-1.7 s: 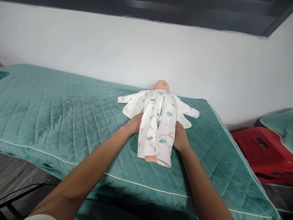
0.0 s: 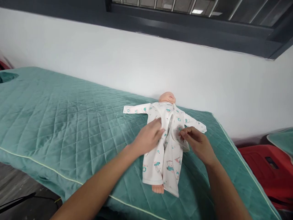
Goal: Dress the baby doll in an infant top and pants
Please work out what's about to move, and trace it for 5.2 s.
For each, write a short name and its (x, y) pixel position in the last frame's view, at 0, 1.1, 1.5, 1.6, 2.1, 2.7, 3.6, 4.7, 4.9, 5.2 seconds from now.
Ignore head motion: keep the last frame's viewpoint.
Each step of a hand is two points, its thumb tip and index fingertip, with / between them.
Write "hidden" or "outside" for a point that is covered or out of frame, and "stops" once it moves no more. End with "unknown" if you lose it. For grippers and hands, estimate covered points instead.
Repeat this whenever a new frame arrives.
white printed infant top: (165, 116) (168, 121) (168, 120) (168, 120) (167, 122) (167, 123) (166, 122) (168, 123) stops
left hand: (162, 128)/(160, 132) (167, 103)/(167, 104) (170, 100)/(171, 101) (170, 101)/(171, 102) (169, 102)/(170, 102) (170, 105)/(171, 102) (166, 104)/(170, 103) (172, 111)/(171, 112) (172, 112)/(171, 113) (171, 114)/(169, 113)
right hand: (182, 131)/(183, 135) (175, 105)/(173, 106) (174, 105)/(172, 104) (174, 104)/(172, 103) (172, 105)/(171, 103) (169, 109)/(170, 106) (171, 108)/(172, 106) (175, 113)/(175, 114) (174, 113)/(172, 113) (171, 115)/(171, 113)

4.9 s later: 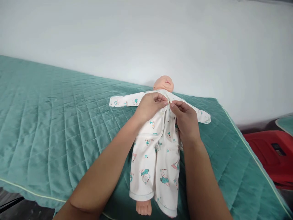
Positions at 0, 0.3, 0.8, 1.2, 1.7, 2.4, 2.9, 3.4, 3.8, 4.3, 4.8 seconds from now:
white printed infant top: (165, 116) (164, 116) (163, 119) (162, 120) (159, 119) (163, 110) (162, 106) stops
left hand: (168, 102)/(168, 103) (167, 104)/(165, 103) (169, 104)/(167, 101) (167, 105)/(167, 102) (161, 105)/(165, 101) (162, 120)/(159, 120) (167, 114)/(162, 116) (166, 114)/(162, 114) (165, 116)/(162, 113) (164, 116)/(162, 113) (159, 119)/(162, 113)
right hand: (170, 103)/(169, 103) (167, 107)/(167, 104) (163, 109)/(167, 105) (161, 111)/(166, 104) (161, 112)/(164, 104) (165, 118)/(172, 126) (164, 107)/(167, 120) (164, 107)/(164, 123) (164, 108)/(165, 116) (166, 109)/(165, 114) (165, 110)/(165, 113)

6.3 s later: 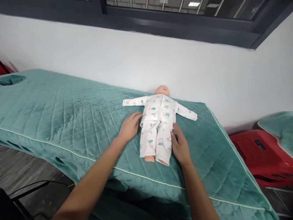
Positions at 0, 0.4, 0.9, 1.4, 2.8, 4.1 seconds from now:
left hand: (136, 122)/(141, 116) (139, 150)/(142, 148) (136, 157)/(139, 157) (152, 160)/(157, 154) (141, 158)/(144, 156) (28, 178)/(24, 176)
right hand: (173, 133)/(175, 123) (162, 161)/(162, 147) (155, 158)/(152, 158) (169, 167)/(169, 157) (160, 168)/(156, 161) (157, 189)/(150, 187)

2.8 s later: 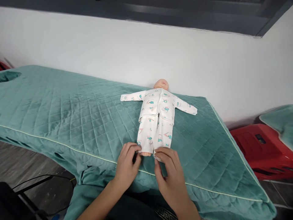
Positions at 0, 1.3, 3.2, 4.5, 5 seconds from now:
cream garment with green print: hidden outside (188, 139) (210, 141) (210, 141)
left hand: (139, 152)/(142, 150) (29, 172)/(25, 170) (182, 152)/(183, 127) unknown
right hand: (157, 161)/(153, 155) (155, 181)/(147, 180) (186, 140)/(175, 125) unknown

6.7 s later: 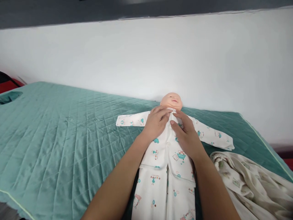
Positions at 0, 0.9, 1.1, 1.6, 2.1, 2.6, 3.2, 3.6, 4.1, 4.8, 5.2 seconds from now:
left hand: (168, 113)/(174, 112) (168, 114)/(177, 109) (168, 114)/(176, 108) (169, 114)/(175, 113) (171, 116)/(177, 113) (172, 123)/(174, 127) (174, 129)/(173, 128) (171, 128)/(172, 128) (169, 142)/(173, 145) (167, 147)/(171, 146) (168, 147)/(171, 145)
right hand: (172, 121)/(172, 114) (172, 122)/(173, 110) (171, 122)/(172, 111) (172, 121)/(171, 113) (173, 121)/(175, 111) (177, 132)/(176, 127) (178, 136)/(173, 129) (177, 136)/(176, 129) (176, 139)/(177, 141) (170, 146)/(175, 143) (170, 144)/(175, 142)

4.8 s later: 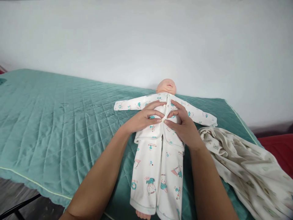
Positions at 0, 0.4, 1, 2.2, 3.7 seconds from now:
white printed infant top: (164, 117) (164, 117) (164, 116) (149, 105) (141, 110)
left hand: (163, 121)/(166, 120) (164, 120)/(166, 120) (163, 119)/(163, 119) (147, 106)/(146, 108) (135, 103)/(138, 97)
right hand: (165, 120)/(169, 118) (165, 119)/(169, 117) (165, 120)/(170, 115) (179, 112)/(182, 113) (188, 113)/(188, 105)

